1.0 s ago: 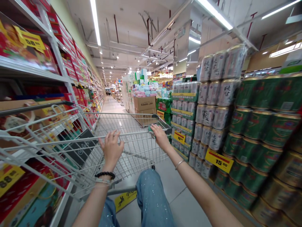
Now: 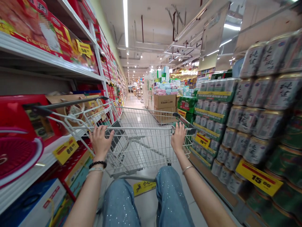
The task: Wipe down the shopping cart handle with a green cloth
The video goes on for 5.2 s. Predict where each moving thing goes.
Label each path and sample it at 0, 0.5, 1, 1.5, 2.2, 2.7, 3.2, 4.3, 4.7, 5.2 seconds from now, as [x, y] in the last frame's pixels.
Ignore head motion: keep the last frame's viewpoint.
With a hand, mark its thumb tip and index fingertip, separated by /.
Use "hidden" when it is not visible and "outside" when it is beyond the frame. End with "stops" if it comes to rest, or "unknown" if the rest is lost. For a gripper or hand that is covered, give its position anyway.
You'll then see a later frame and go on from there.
green cloth: [176, 127] [160, 127] [142, 127] [152, 126] [129, 129] [136, 126] [130, 128] [122, 127] [134, 125] [119, 136]
metal wire shopping cart: [134, 137] [137, 139] [138, 137] [139, 136] [140, 137] [142, 136] [145, 136] [145, 136] [143, 135] [139, 137]
left hand: [112, 132]/[108, 127] [115, 131]/[108, 128] [120, 131]/[114, 127] [120, 133]/[115, 127] [119, 135]/[118, 126] [118, 135]/[118, 127] [98, 138]/[94, 128] [95, 143]/[97, 129] [102, 140]/[99, 128] [98, 141]/[99, 128]
right hand: [175, 135]/[174, 123] [163, 137]/[159, 124] [147, 138]/[141, 125] [152, 136]/[151, 123] [133, 138]/[127, 127] [137, 134]/[133, 124] [135, 132]/[129, 125] [128, 136]/[118, 127] [133, 135]/[130, 123] [120, 144]/[111, 137]

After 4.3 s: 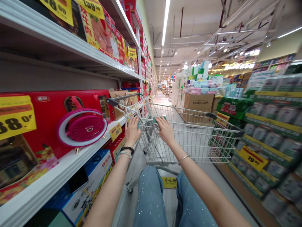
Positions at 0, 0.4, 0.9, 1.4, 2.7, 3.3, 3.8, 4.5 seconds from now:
green cloth: [159, 120] [169, 120] [155, 127] [150, 125] [152, 127] [156, 124] [160, 125] [163, 125]
metal wire shopping cart: [178, 132] [176, 131] [173, 132] [173, 131] [175, 131] [174, 132] [173, 132] [172, 131]
left hand: [137, 129]/[139, 118] [141, 128]/[140, 117] [139, 128]/[140, 117] [139, 129]/[140, 117] [142, 135]/[144, 126] [141, 135]/[143, 125] [142, 134]/[144, 125] [153, 136]/[155, 126]
right hand: [163, 129]/[155, 119] [167, 129]/[165, 117] [155, 135]/[148, 127] [151, 133]/[145, 125] [152, 133]/[147, 126] [158, 132]/[151, 125] [160, 133]/[154, 126] [163, 133]/[157, 126]

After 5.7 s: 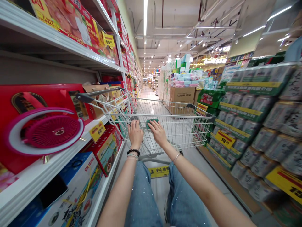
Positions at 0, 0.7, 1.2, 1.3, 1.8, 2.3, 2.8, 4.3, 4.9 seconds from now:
green cloth: [151, 123] [157, 119] [159, 120] [160, 121] [159, 122] [162, 120] [161, 120] [163, 123] [170, 127]
metal wire shopping cart: [153, 125] [152, 125] [152, 124] [152, 123] [151, 123] [150, 123] [149, 123] [141, 125] [138, 125]
left hand: [139, 130]/[140, 121] [139, 130]/[139, 121] [138, 129]/[139, 122] [138, 129]/[139, 121] [153, 131]/[154, 122] [154, 131]/[154, 121] [152, 131]/[152, 121] [147, 133]/[146, 122] [157, 132]/[157, 122]
right hand: [154, 129]/[147, 123] [160, 128]/[151, 121] [161, 127]/[154, 121] [162, 128]/[155, 121] [162, 127]/[155, 121] [164, 127]/[157, 120] [162, 127]/[156, 122] [167, 129]/[159, 121] [175, 130]/[169, 125]

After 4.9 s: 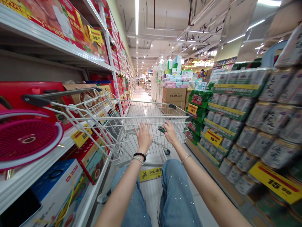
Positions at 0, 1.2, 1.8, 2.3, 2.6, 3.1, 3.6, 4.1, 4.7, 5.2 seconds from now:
green cloth: [162, 129] [166, 134] [156, 124] [155, 125] [155, 126] [158, 125] [161, 125] [165, 124] [168, 126] [168, 126]
metal wire shopping cart: [128, 128] [133, 128] [136, 128] [133, 129] stops
right hand: [166, 132]/[160, 127] [171, 138]/[164, 132] [156, 133]/[150, 126] [155, 131]/[148, 125] [155, 132]/[149, 127] [159, 132]/[152, 126] [162, 131]/[155, 125] [166, 131]/[158, 124] [170, 131]/[163, 126] [173, 133]/[164, 126]

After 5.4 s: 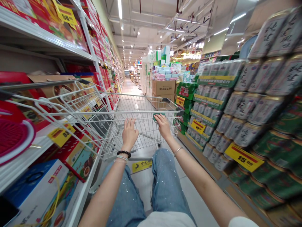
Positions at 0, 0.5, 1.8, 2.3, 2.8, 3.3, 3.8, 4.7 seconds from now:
green cloth: [157, 117] [158, 118] [166, 116] [165, 116] [168, 116] [170, 116] [173, 115] [174, 119]
metal wire shopping cart: [117, 124] [116, 123] [117, 123] [118, 121] [119, 121] [120, 120] [121, 121] [125, 120]
left hand: [134, 130]/[135, 119] [141, 131]/[143, 120] [153, 126]/[154, 117] [153, 126]/[153, 117] [154, 126]/[154, 117] [154, 127]/[154, 117] [154, 126]/[154, 116] [168, 126]/[169, 116]
right hand: [161, 124]/[153, 117] [162, 126]/[154, 117] [167, 123]/[160, 116] [167, 123]/[160, 116] [171, 123]/[164, 117] [174, 123]/[167, 116] [176, 122]/[169, 116] [178, 125]/[172, 118]

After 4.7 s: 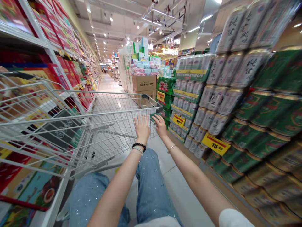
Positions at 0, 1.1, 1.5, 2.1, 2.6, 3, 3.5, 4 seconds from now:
green cloth: [154, 118] [159, 124] [158, 123] [153, 123] [152, 124] [154, 123] [153, 123] [150, 125]
left hand: [147, 127]/[147, 116] [149, 130]/[148, 118] [149, 131]/[148, 119] [145, 137]/[145, 125] [141, 138]/[141, 128] [141, 141]/[140, 130] stops
right hand: [159, 125]/[151, 117] [163, 131]/[156, 123] [161, 130]/[153, 123] [158, 130]/[151, 123] [156, 131]/[148, 125] [157, 131]/[150, 123] [157, 133]/[148, 126] [153, 133]/[145, 126]

